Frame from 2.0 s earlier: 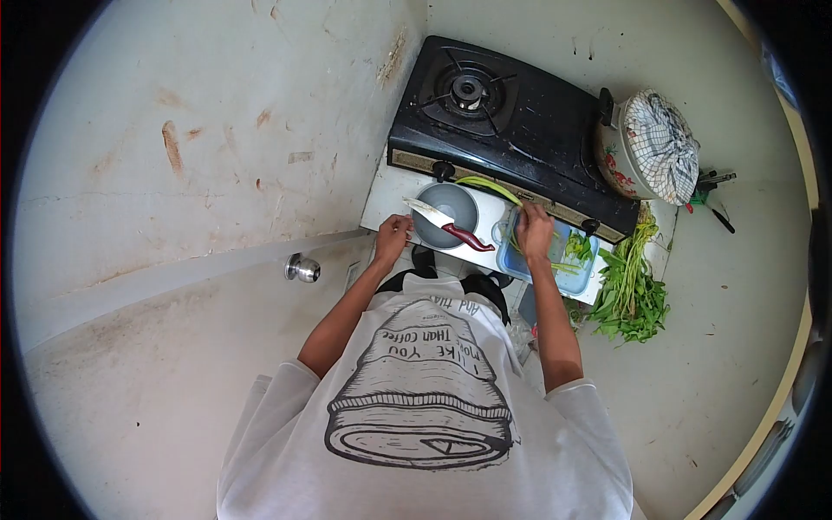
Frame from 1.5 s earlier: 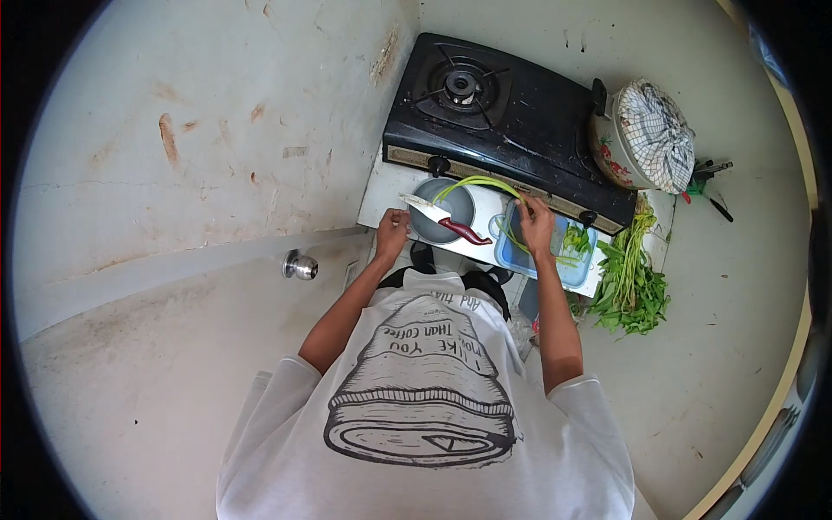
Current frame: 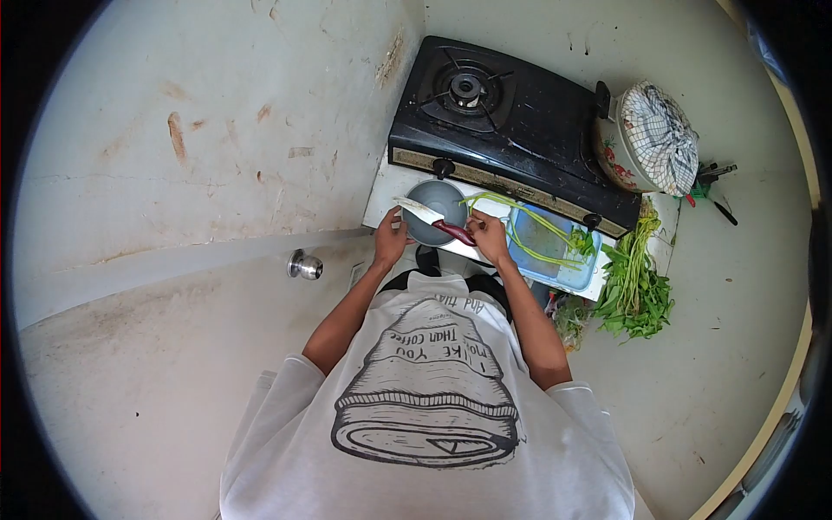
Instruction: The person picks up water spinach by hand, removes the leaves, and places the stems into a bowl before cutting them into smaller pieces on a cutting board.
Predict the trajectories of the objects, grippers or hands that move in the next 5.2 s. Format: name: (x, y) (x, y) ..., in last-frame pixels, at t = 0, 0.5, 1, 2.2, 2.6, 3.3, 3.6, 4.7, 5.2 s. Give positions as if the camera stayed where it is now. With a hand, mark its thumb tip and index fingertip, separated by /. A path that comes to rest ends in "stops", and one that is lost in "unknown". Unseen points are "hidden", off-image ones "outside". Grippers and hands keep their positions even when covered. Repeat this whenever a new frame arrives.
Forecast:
red-handled kitchen knife: (438, 222) (431, 219) (434, 219) (434, 219) (434, 219) (434, 219) (434, 219) (427, 218) (423, 213)
bundle of water spinach stems: (532, 253) (532, 253) (532, 253) (562, 262) (550, 251) (539, 248) (539, 247) (522, 243) (522, 243)
left hand: (405, 223)/(399, 205) (400, 221)/(395, 205) (397, 210)/(385, 199) (540, 261)/(548, 254) (520, 249)/(529, 241) (527, 250)/(534, 241) (534, 251)/(538, 239) (401, 222)/(405, 218) (406, 215)/(407, 209)
right hand: (470, 221)/(471, 211) (462, 219)/(465, 208) (480, 226)/(476, 217) (579, 277)/(578, 266) (572, 265)/(572, 250) (567, 263)/(569, 253) (573, 259)/(573, 251) (442, 234)/(443, 218) (441, 231)/(440, 214)

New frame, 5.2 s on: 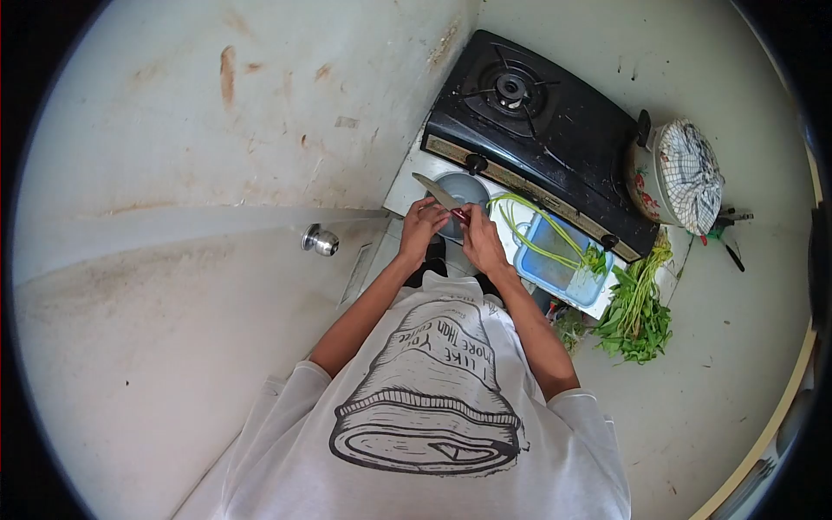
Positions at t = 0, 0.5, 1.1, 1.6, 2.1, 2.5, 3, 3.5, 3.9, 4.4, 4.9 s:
red-handled kitchen knife: (450, 205) (533, 240) (585, 295) (564, 281) (548, 271) (541, 267) (540, 261) (544, 259) (567, 288) (559, 296) (557, 295)
bundle of water spinach stems: (538, 250) (538, 250) (548, 253) (546, 252) (547, 253) (546, 253) (546, 252) (548, 251) (551, 256) (557, 261) (557, 262)
left hand: (434, 205)/(434, 199) (513, 238)/(520, 235) (552, 262)/(559, 252) (550, 262)/(555, 255) (549, 260)/(551, 256) (547, 259)/(551, 256) (548, 258)/(552, 254) (541, 264)/(546, 261) (560, 281)/(564, 276) (572, 284)/(576, 280) (552, 273)/(560, 265)
right hand: (466, 227)/(468, 209) (533, 253)/(533, 251) (590, 310)/(582, 317) (570, 298)/(569, 302) (553, 286)/(555, 291) (543, 283)/(545, 290) (544, 275)/(543, 283) (548, 275)/(549, 281) (567, 303)/(563, 308) (561, 313)/(560, 318) (559, 311)/(558, 316)

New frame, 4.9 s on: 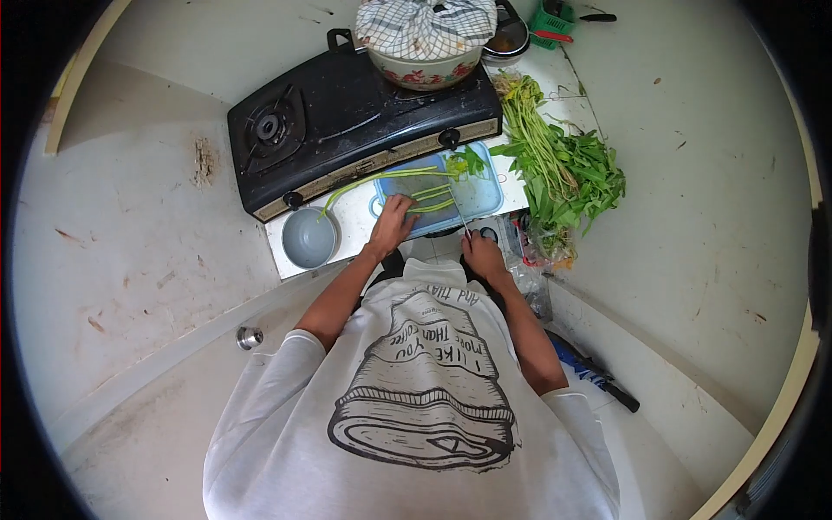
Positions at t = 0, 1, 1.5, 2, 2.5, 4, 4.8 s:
red-handled kitchen knife: (463, 222) (424, 227) (425, 234) (418, 219) (417, 217) (470, 227) (467, 248)
left hand: (416, 217)/(416, 204) (408, 214)/(408, 210) (406, 213)/(406, 211) (407, 213)/(407, 211) (401, 222)/(403, 213) (437, 210)/(436, 191) (434, 213)/(439, 194)
right hand: (463, 238)/(474, 241) (423, 241)/(436, 242) (422, 248)/(435, 250) (415, 231)/(428, 234) (417, 230)/(429, 231) (470, 244)/(477, 252) (467, 252)/(469, 263)

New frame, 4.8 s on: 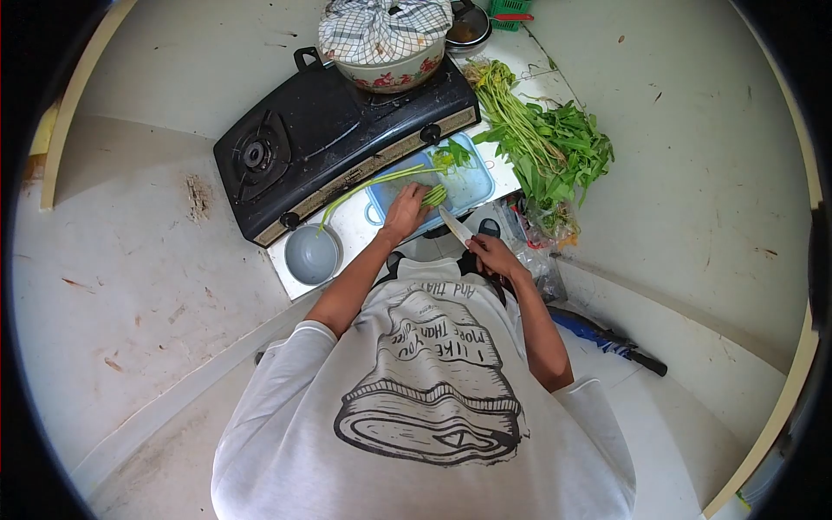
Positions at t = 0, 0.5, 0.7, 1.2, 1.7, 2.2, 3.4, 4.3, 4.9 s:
red-handled kitchen knife: (467, 238) (468, 237) (463, 236) (461, 233) (457, 232) (464, 234) (510, 219) (514, 222) (455, 224)
bundle of water spinach stems: (430, 198) (431, 198) (432, 197) (432, 195) (431, 194) (436, 195) (484, 187) (476, 190) (476, 190)
left hand: (428, 209)/(429, 190) (427, 205)/(430, 190) (425, 208)/(428, 200) (424, 206)/(429, 203) (422, 206)/(427, 203) (430, 207)/(433, 203) (476, 192)/(479, 188) (449, 192)/(450, 185) (421, 201)/(423, 193)
right hand: (467, 241)/(471, 252) (469, 239)/(472, 252) (462, 237)/(468, 250) (460, 234)/(463, 247) (455, 235)/(460, 249) (463, 236)/(468, 251) (510, 218)/(513, 237) (514, 223)/(520, 240) (457, 224)/(462, 240)

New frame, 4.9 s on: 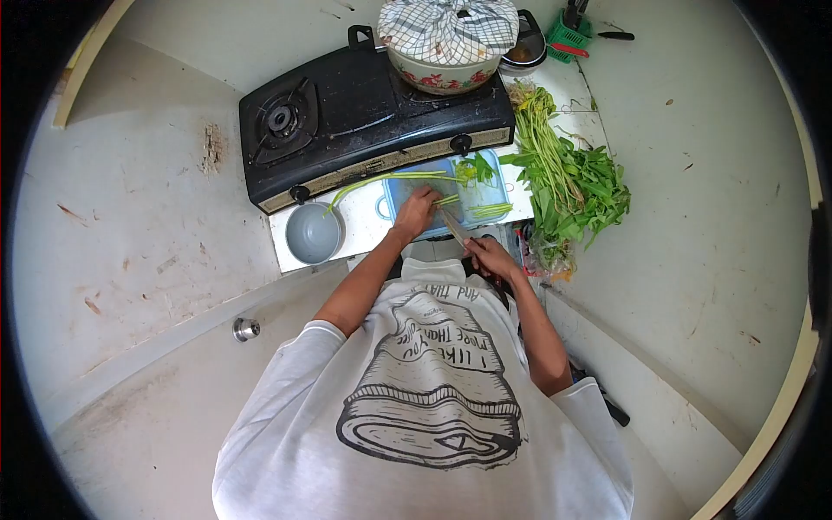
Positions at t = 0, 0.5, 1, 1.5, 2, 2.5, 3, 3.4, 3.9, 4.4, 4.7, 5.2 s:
red-handled kitchen knife: (463, 238) (486, 232) (510, 239) (522, 255) (499, 233) (479, 201) (489, 205) (481, 208) (479, 214) (467, 211) stops
long water spinach stems: (389, 175) (389, 175) (389, 175) (389, 175) (389, 175) (385, 178) (395, 199) stops
left hand: (436, 207)/(439, 200) (467, 200)/(471, 193) (489, 199)/(495, 194) (492, 190)/(495, 187) (429, 182)/(429, 176) (410, 187)/(411, 173) (413, 202)/(416, 189) (402, 208)/(407, 192) (403, 211)/(407, 195) (406, 208)/(408, 196) stops
right hand: (466, 239)/(466, 255) (487, 236)/(485, 249) (511, 240)/(508, 256) (523, 257)/(516, 270) (499, 237)/(501, 251) (479, 209)/(488, 216) (488, 213)/(495, 218) (481, 218)/(487, 219) (475, 222)/(482, 218) (466, 222)/(472, 217) stops

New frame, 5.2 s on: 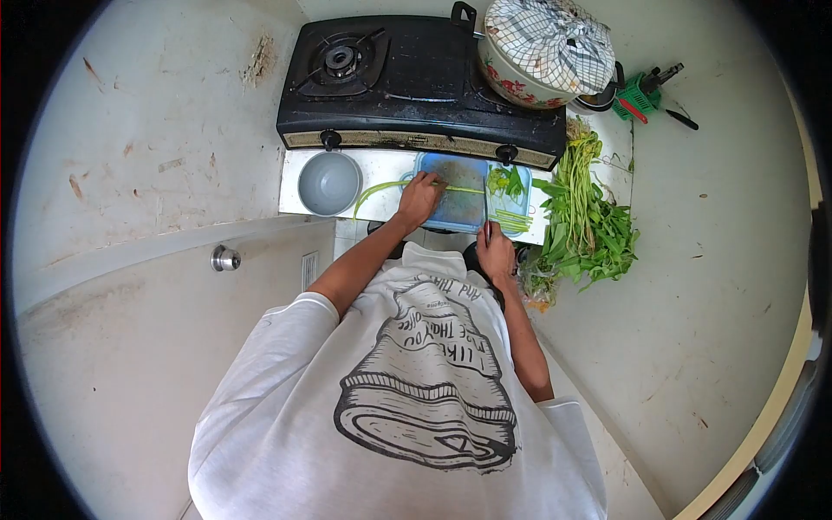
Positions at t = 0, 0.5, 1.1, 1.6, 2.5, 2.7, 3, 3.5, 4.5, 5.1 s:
red-handled kitchen knife: (487, 218) (478, 216) (479, 220) (478, 220) (454, 209) (444, 209) (442, 211) (442, 210) (434, 196) (481, 221)
long water spinach stems: (417, 185) (412, 184) (420, 184) (422, 185) (419, 182) (420, 181) (418, 182) (419, 182) (422, 182) (433, 196)
left hand: (435, 195)/(444, 186) (435, 196)/(446, 186) (449, 196)/(460, 190) (440, 191)/(445, 182) (435, 186)/(436, 182) (434, 187)/(436, 182) (432, 186)/(434, 179) (427, 187)/(430, 182) (423, 192)/(429, 185) (447, 217)/(455, 211)
right hand: (482, 230)/(489, 226) (473, 230)/(482, 225) (475, 231)/(483, 230) (474, 232)/(484, 232) (451, 225)/(461, 224) (439, 223)/(450, 225) (434, 224)/(446, 225) (434, 224)/(444, 226) (431, 208)/(440, 212) (471, 236)/(480, 238)

